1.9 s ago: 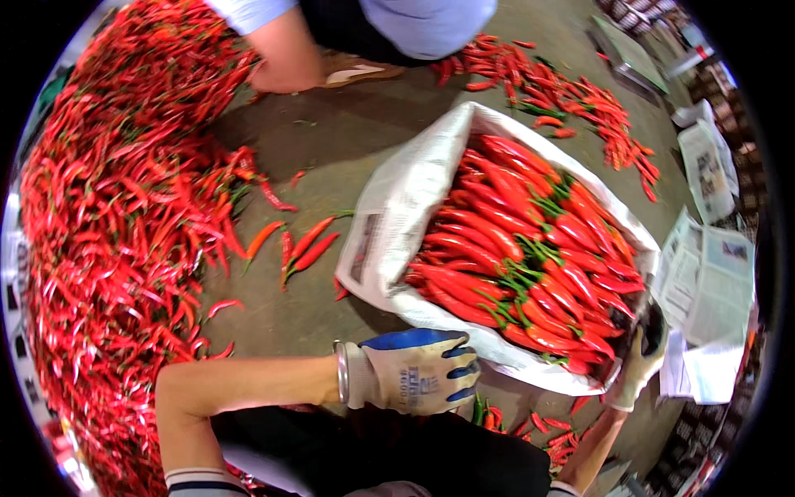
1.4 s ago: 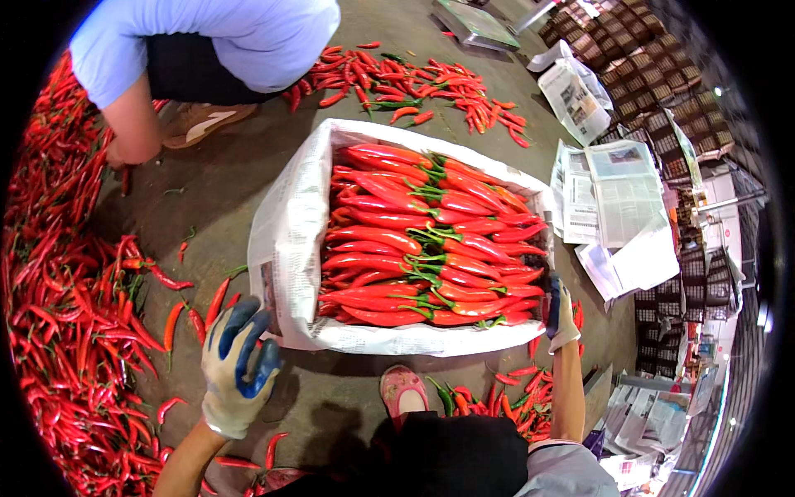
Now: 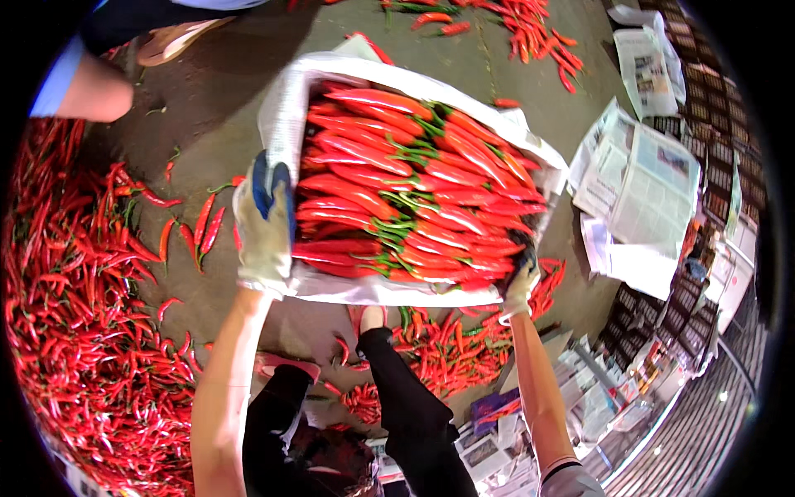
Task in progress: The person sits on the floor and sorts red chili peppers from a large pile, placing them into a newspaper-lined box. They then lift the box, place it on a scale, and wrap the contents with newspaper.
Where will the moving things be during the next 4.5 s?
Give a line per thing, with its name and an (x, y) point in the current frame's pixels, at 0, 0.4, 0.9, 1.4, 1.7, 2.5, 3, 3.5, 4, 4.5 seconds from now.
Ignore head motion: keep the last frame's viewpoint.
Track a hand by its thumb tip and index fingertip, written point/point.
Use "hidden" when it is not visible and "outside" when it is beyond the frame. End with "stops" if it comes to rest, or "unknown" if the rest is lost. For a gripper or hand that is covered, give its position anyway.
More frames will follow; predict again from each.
newspaper-lined crate of red chilies: (416, 193) (411, 203) (411, 201) (455, 336) (525, 472) hidden hidden hidden hidden hidden
left hand: (278, 183)/(264, 160) (263, 188)/(253, 171) (256, 181)/(251, 175) (245, 328)/(258, 327) outside unknown
right hand: (529, 259)/(532, 257) (519, 265)/(518, 257) (529, 241)/(525, 242) (558, 365)/(557, 358) (585, 463)/(584, 462) (708, 381)/(702, 373) unknown

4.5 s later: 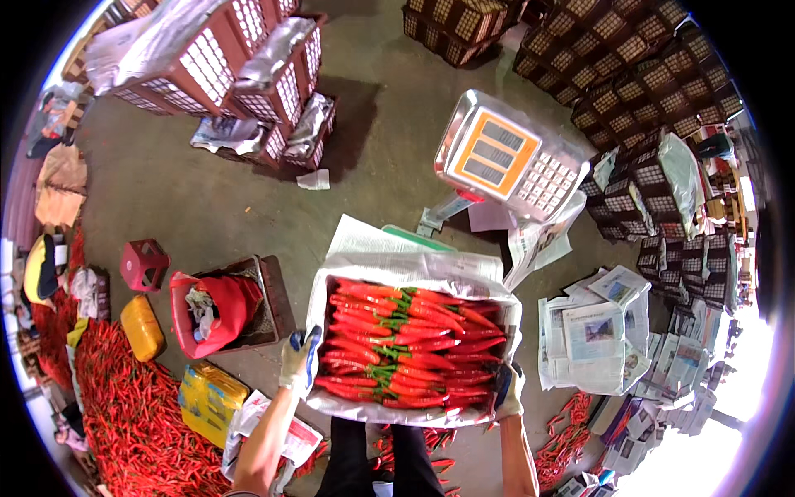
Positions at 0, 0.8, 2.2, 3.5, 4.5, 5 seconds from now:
newspaper-lined crate of red chilies: (410, 345) (399, 307) (406, 308) stops
handful of red chilies: hidden hidden hidden (438, 377) (383, 380) (340, 372)
left hand: (319, 332)/(315, 346) (318, 305)/(318, 300) (365, 400)/(359, 391) (439, 388)/(441, 371) (389, 385)/(394, 378) (351, 371)/(354, 371)
right hand: (507, 362)/(507, 367) (477, 358)/(482, 354) (416, 412)/(415, 411) (473, 378)/(477, 373) (384, 399)/(401, 383) (410, 361)/(418, 354)

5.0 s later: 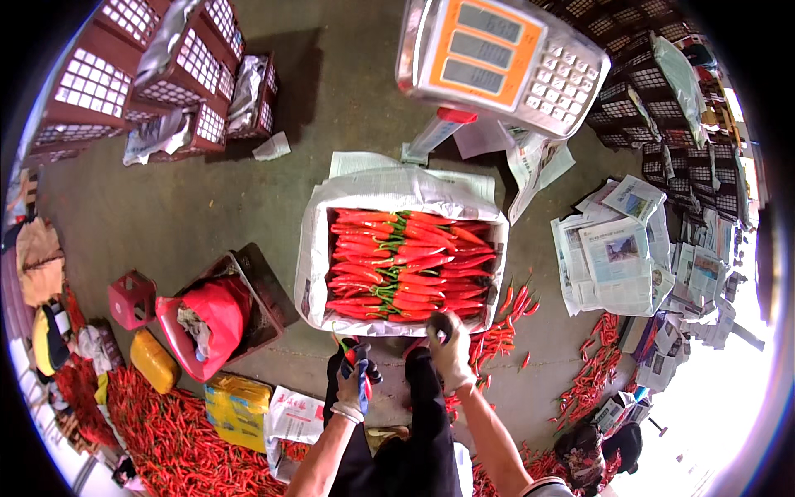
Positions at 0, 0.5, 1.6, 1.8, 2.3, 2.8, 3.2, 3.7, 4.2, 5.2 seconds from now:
handful of red chilies: (352, 360) (327, 367) (378, 361) (402, 366) (405, 367) (401, 362) (409, 357) (424, 370) (412, 369) (507, 352)
left hand: (363, 356)/(366, 354) (350, 372)/(353, 362) (385, 358)/(388, 349) (408, 369)/(404, 360) (402, 361)/(398, 353) (405, 365)/(396, 349) (411, 362)/(407, 353) (421, 381)/(416, 365) (411, 374)/(408, 365) (492, 367)/(485, 355)
right hand: (427, 329)/(434, 318) (430, 247)/(441, 227) (417, 352)/(425, 322) (409, 382)/(420, 353) (413, 388)/(417, 364) (470, 326)/(478, 315) (442, 339)/(441, 321) (437, 380)/(443, 355) (427, 377)/(434, 352) (489, 380)/(492, 355)

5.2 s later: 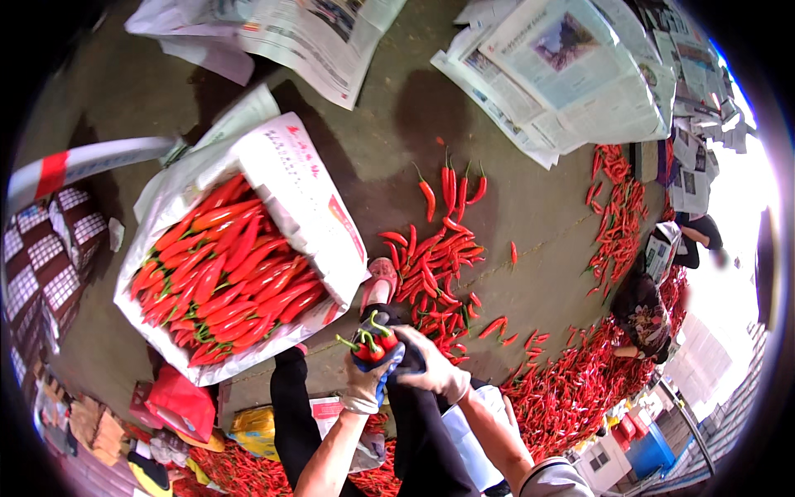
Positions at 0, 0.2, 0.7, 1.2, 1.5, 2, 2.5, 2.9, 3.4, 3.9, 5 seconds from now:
handful of red chilies: (375, 347) (398, 295) (408, 237) (403, 232) (406, 225) (415, 195) (447, 157) (435, 169) stops
single red chili: (479, 190) (479, 190) (480, 186) (481, 260) hidden hidden hidden hidden hidden hidden hidden
bunch of three red chilies: (453, 191) (453, 191) (453, 191) (453, 191) (453, 191) (449, 187) (463, 152) stops
left hand: (398, 348)/(385, 328) (406, 292)/(403, 284) (411, 233)/(409, 229) (408, 226)/(404, 224) (413, 217)/(409, 216) (425, 197)/(420, 194) (460, 162)/(438, 155) (444, 178)/(423, 167) (409, 309)/(398, 288) (288, 228)/(257, 194) (221, 336)/(209, 324)
right hand: (396, 374)/(391, 328) (448, 272)/(446, 263) (471, 200)/(488, 197) (482, 268)/(490, 265) (446, 241)/(456, 223) (447, 212)/(466, 191) (459, 165)/(470, 145) (450, 241)/(462, 225) (383, 262)/(373, 262) (435, 256)/(423, 238) (256, 365)/(240, 339)

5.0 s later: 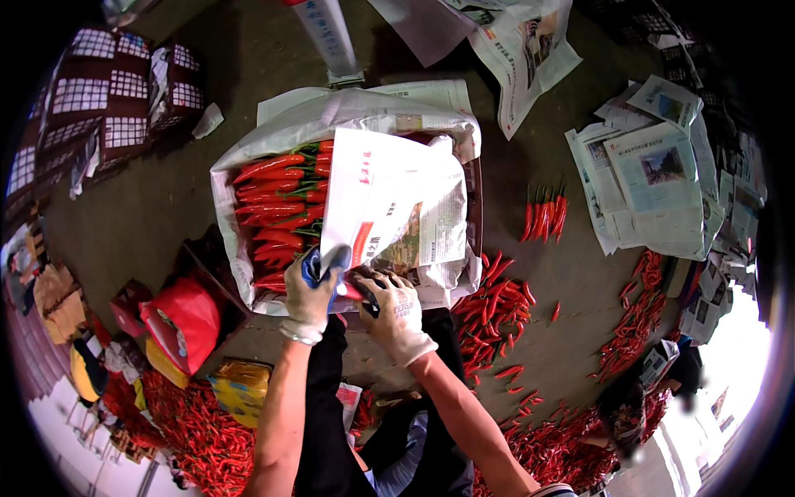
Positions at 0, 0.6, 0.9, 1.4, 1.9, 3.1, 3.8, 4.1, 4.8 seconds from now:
left hand: (336, 267)/(326, 249) (294, 279)/(278, 265) (260, 324)/(264, 314) (245, 289)/(250, 274) (265, 333)/(252, 317) (366, 241)/(330, 194) (304, 327)/(278, 291) (248, 304)/(248, 287) (248, 339)/(255, 322)
right hand: (360, 311)/(356, 279) (353, 198)/(368, 151) (349, 202)/(346, 157) (260, 181)/(250, 142) (153, 248)/(172, 190) (396, 241)/(405, 191) (512, 277)/(510, 263) (505, 274)/(495, 264) (497, 324)/(488, 318)

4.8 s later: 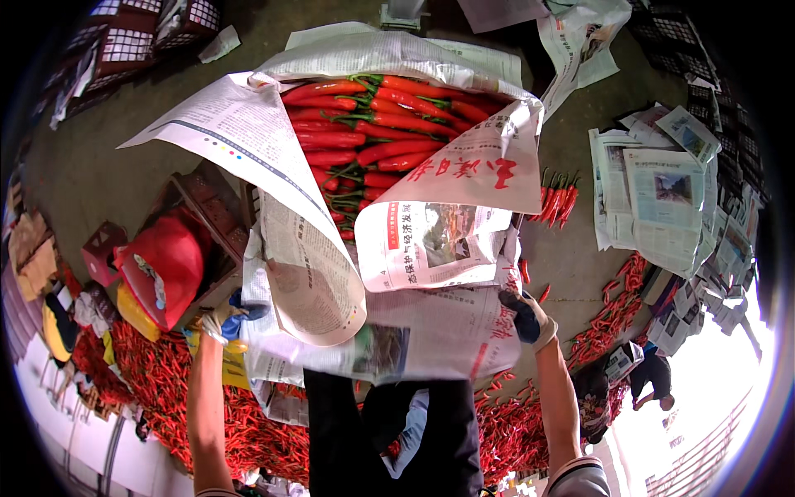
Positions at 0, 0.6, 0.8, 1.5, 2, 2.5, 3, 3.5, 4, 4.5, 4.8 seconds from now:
left hand: (244, 294)/(252, 273) (193, 259)/(208, 239) (185, 174)/(199, 156) (235, 85)/(244, 73) (178, 154)/(192, 121) (141, 190)/(145, 170) (133, 243)/(137, 205) (172, 303)/(175, 280) (132, 285)/(124, 263) (311, 203)/(339, 118) (324, 276)/(319, 214)
right hand: (509, 297)/(499, 290) (576, 273)/(563, 269) (583, 196)/(571, 191) (533, 90)/(528, 89) (573, 172)/(571, 160) (591, 198)/(594, 181) (612, 268)/(609, 244) (551, 326)/(547, 317) (579, 241)/(569, 235) (514, 216)/(515, 127) (446, 207)/(464, 187)

